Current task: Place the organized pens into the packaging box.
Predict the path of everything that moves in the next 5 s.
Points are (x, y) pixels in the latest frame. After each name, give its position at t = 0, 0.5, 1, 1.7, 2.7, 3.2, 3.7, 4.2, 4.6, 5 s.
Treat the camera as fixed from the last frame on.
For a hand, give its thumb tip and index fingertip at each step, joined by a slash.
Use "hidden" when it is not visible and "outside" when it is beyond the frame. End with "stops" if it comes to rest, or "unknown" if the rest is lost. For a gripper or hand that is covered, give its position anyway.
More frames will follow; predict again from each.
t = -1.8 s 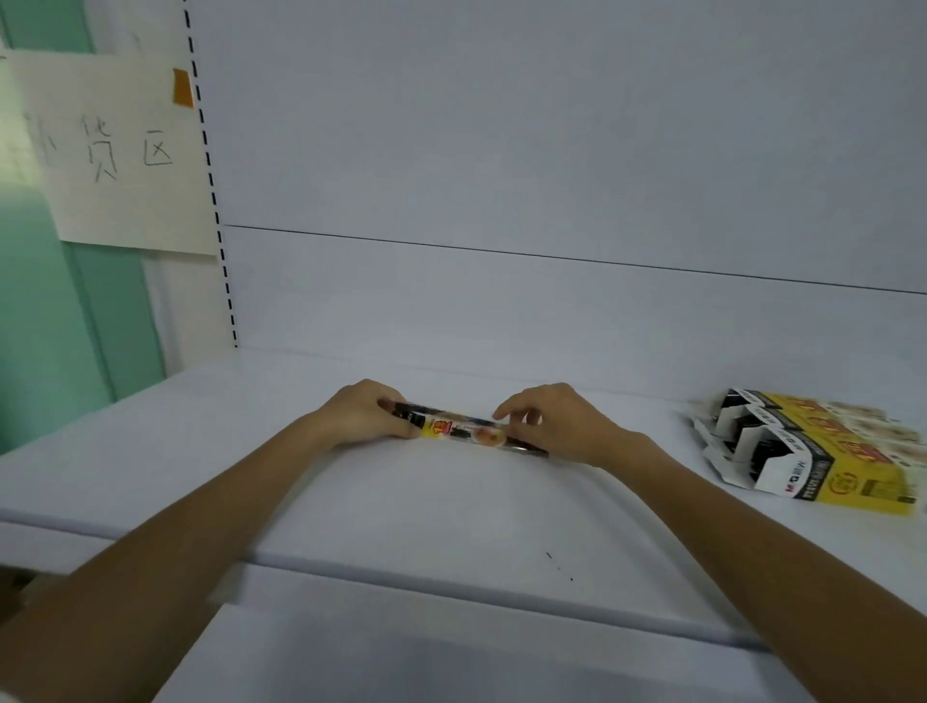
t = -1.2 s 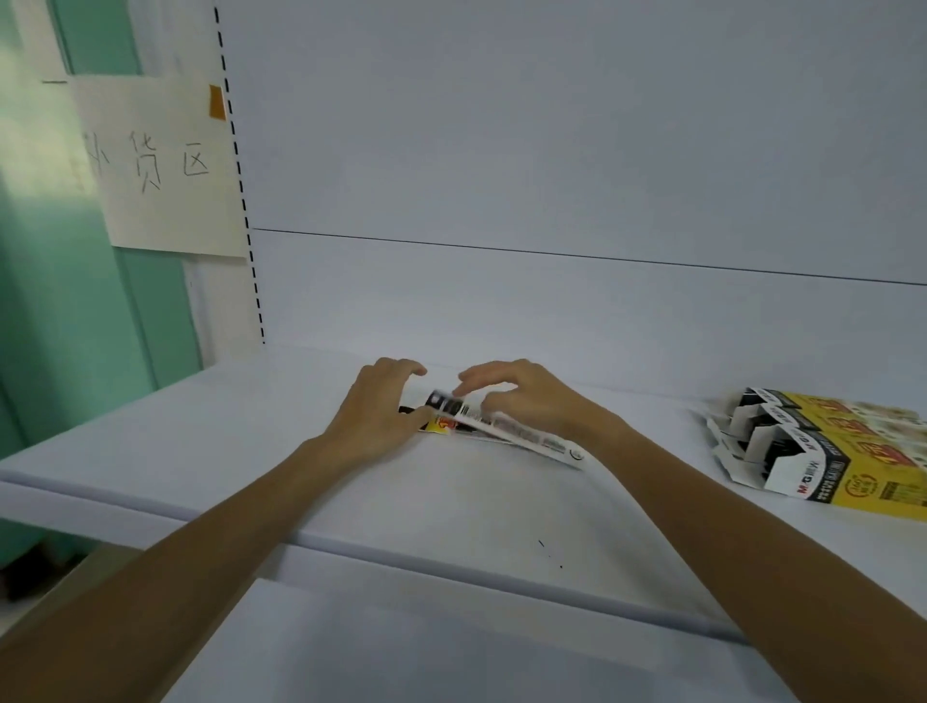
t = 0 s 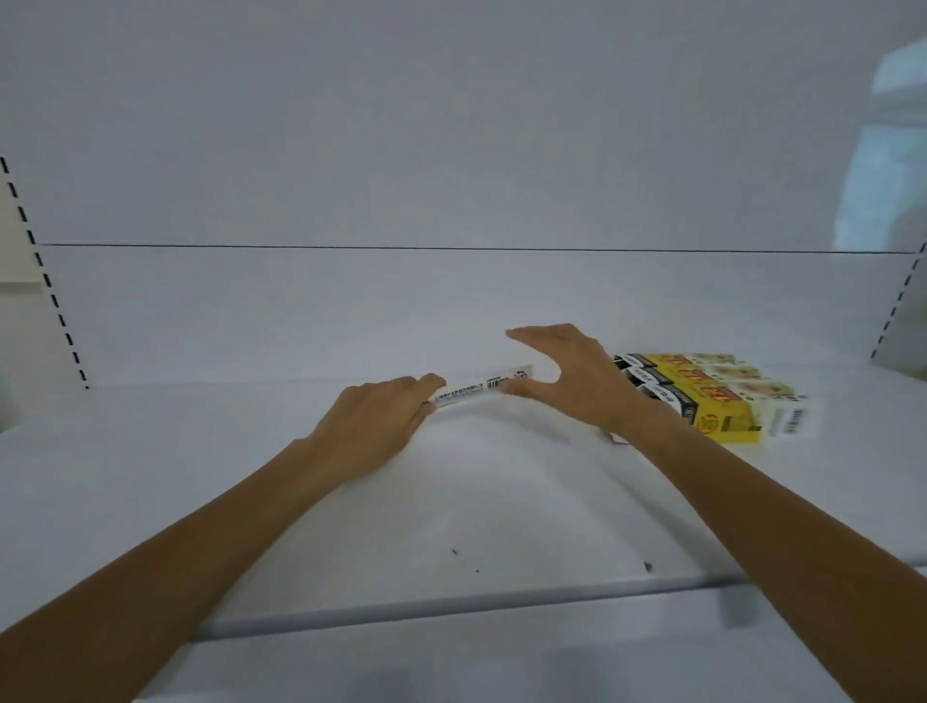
bunch of wrapped pen refills: (461, 393) (581, 407) (595, 413) (633, 397) (616, 404) (632, 423) (612, 417) (599, 425) stops
yellow and white pen box: (736, 413) (678, 412) (667, 412) (676, 403) (670, 417) stops
left hand: (435, 390)/(445, 372) (565, 406)/(571, 387) (568, 420)/(580, 394) (621, 400)/(626, 375) (603, 424)/(588, 421) (644, 422)/(612, 399) (595, 404)/(611, 412) (584, 415)/(588, 446) (579, 411)/(572, 436) (584, 413)/(581, 440)
right hand: (501, 376)/(504, 329) (770, 412)/(743, 382) (761, 413)/(745, 377) (772, 407)/(749, 376) (764, 412)/(742, 382) (766, 412)/(741, 382) (767, 413)/(742, 382) (763, 412)/(740, 383) (767, 415)/(737, 385) (774, 417)/(739, 385)

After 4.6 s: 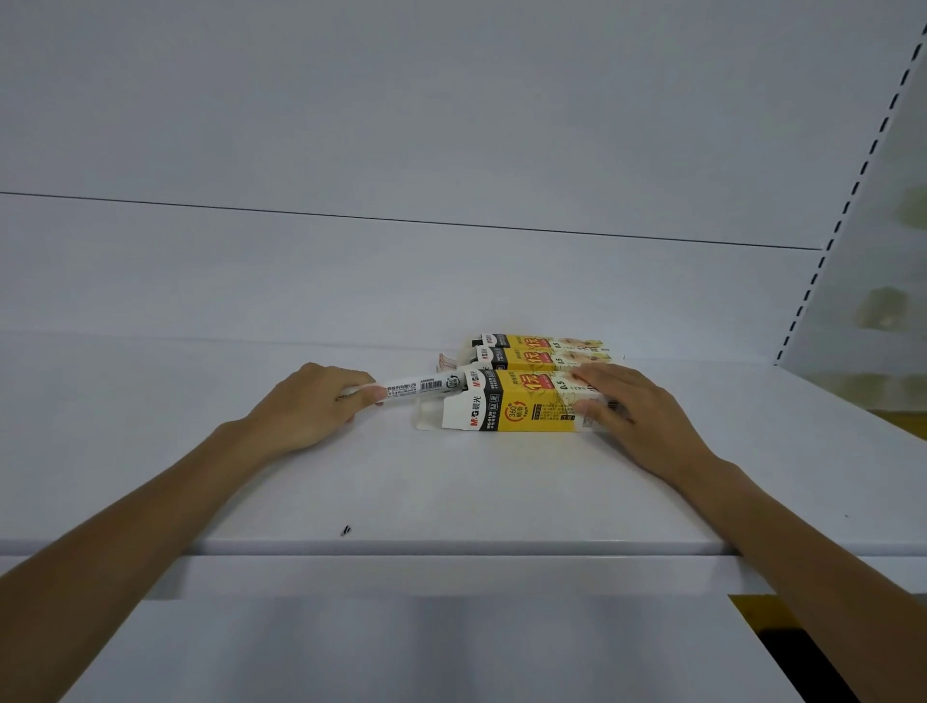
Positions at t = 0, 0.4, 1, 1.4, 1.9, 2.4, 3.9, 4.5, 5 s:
bunch of wrapped pen refills: (398, 388) (401, 393) (399, 397) (424, 393) (409, 384) hidden hidden hidden hidden
left hand: (380, 381)/(378, 406) (387, 383)/(385, 411) (386, 393)/(382, 414) (412, 384)/(411, 406) (401, 391)/(411, 372) (480, 413)/(496, 371) (463, 413)/(484, 389) (476, 417)/(496, 390) (481, 405)/(497, 399)
right hand: (577, 400)/(568, 370) (580, 402)/(569, 370) (577, 402)/(566, 369) (578, 404)/(566, 369) (575, 402)/(564, 369) (571, 397)/(567, 367) (593, 376)/(611, 381) (612, 372)/(614, 384) (562, 373)/(565, 383)

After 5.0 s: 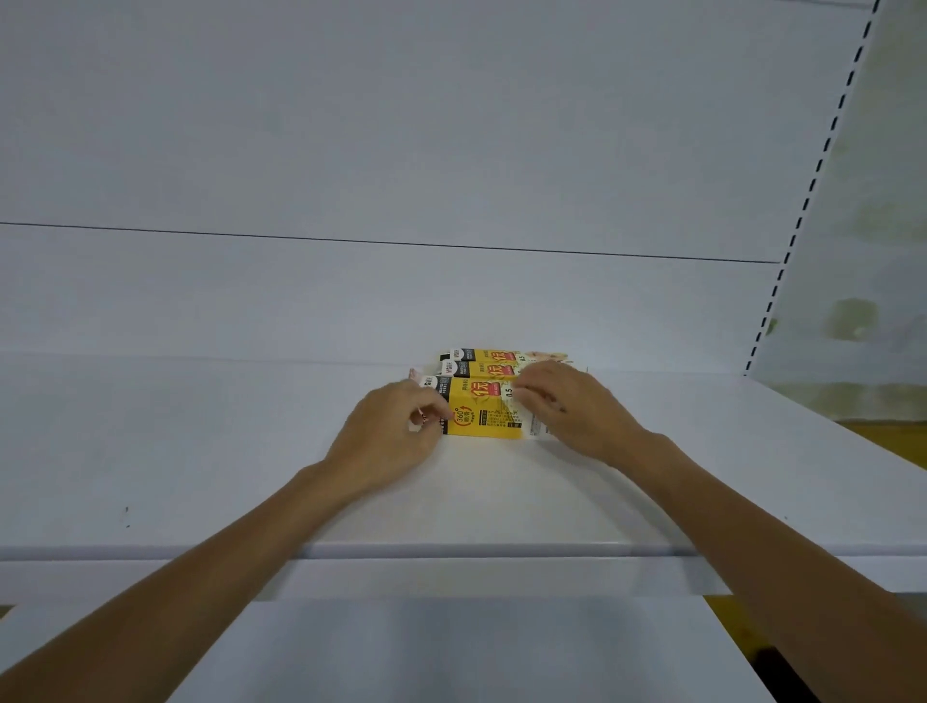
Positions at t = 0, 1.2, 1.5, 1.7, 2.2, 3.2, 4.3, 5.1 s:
yellow and white pen box: (490, 407) (481, 377) (487, 382) (482, 381) (482, 377) (489, 378) (505, 419) (505, 419)
left hand: (436, 415)/(453, 410) (471, 325)/(465, 247) (488, 294)/(494, 274) (489, 293)/(489, 260) (490, 292)/(471, 229) (493, 424)/(465, 326) (437, 373)/(424, 402) (420, 363)/(430, 368)
right hand: (515, 384)/(523, 394) (489, 297)/(495, 243) (507, 284)/(498, 275) (507, 276)/(492, 268) (514, 246)/(495, 241) (484, 344)/(495, 264) (538, 362)/(546, 373) (472, 380)/(473, 367)

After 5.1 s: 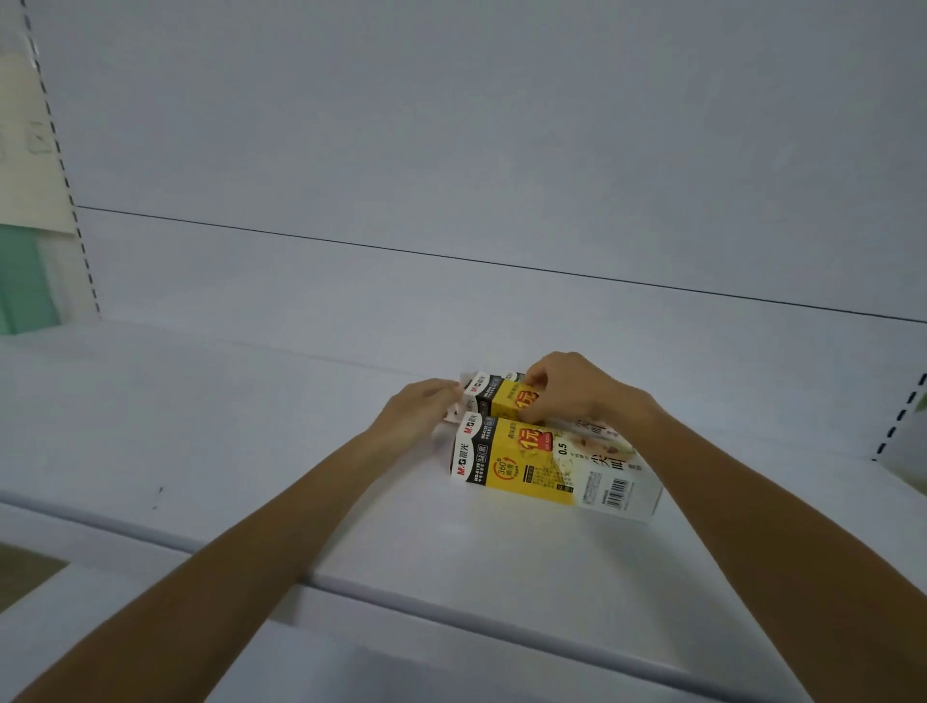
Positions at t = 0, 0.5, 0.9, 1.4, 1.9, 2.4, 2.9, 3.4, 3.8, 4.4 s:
yellow and white pen box: (526, 400) (378, 327) (339, 398) (330, 398) (328, 399) (329, 395) (331, 395) (452, 397) (535, 490) (551, 477)
yellow and white pen box: (390, 404) (390, 404) (390, 404) (390, 404) (390, 404) (390, 404) (390, 404) (390, 404) (390, 404) (584, 411)
left hand: (459, 389)/(470, 395) (416, 348)/(380, 244) (368, 346)/(327, 246) (350, 318)/(344, 274) (336, 303)/(308, 245) (327, 302)/(315, 244) (332, 296)/(331, 267) (396, 304)/(379, 290) (468, 432)/(442, 418) (503, 412)/(488, 402)
right hand: (513, 415)/(518, 399) (386, 266)/(423, 272) (357, 300)/(365, 254) (369, 273)/(351, 273) (359, 267)/(348, 255) (364, 259)/(362, 262) (341, 292)/(344, 281) (388, 427)/(419, 325) (519, 508)/(557, 381) (595, 386)/(614, 367)

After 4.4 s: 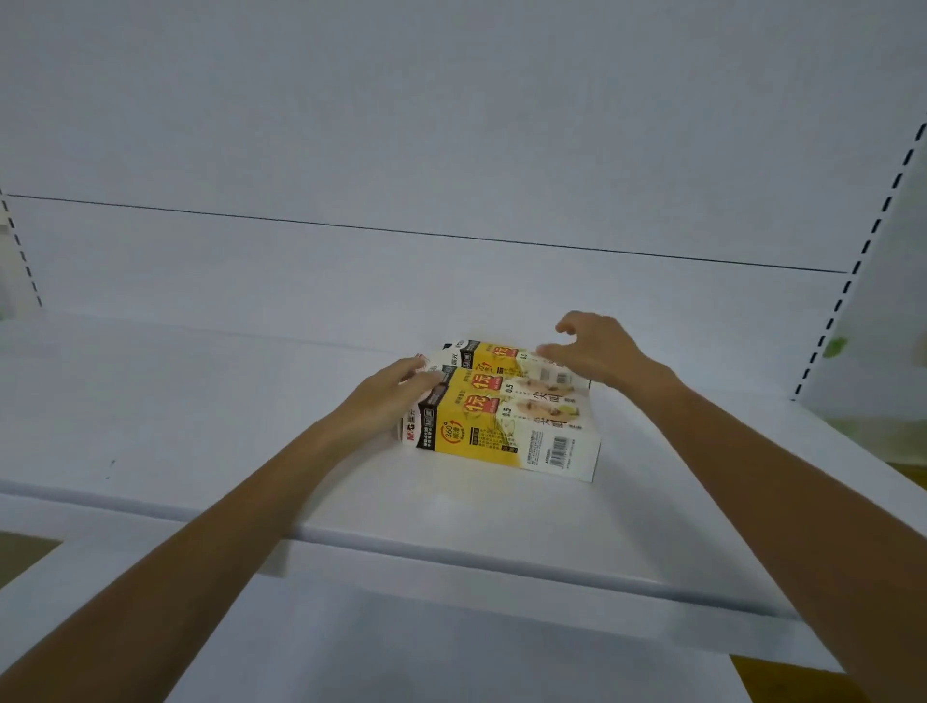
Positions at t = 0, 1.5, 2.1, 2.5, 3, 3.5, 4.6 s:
yellow and white pen box: (504, 387) (504, 387) (504, 387) (504, 387) (504, 387) (504, 387) (498, 365)
yellow and white pen box: (501, 435) (501, 435) (501, 435) (501, 435) (501, 435) (501, 435) (497, 383)
yellow and white pen box: (514, 361) (320, 366) (335, 366) (337, 365) (340, 369) (346, 340) (495, 430)
left hand: (446, 371)/(436, 365) (304, 283)/(294, 235) (341, 281)/(322, 245) (335, 288)/(293, 237) (320, 282)/(320, 249) (280, 269)/(237, 270) (453, 398)/(448, 384)
right hand: (535, 345)/(555, 327) (321, 267)/(293, 222) (335, 222)/(321, 222) (336, 237)/(320, 234) (333, 264)/(330, 246) (345, 425)/(377, 303) (533, 440)/(544, 395)

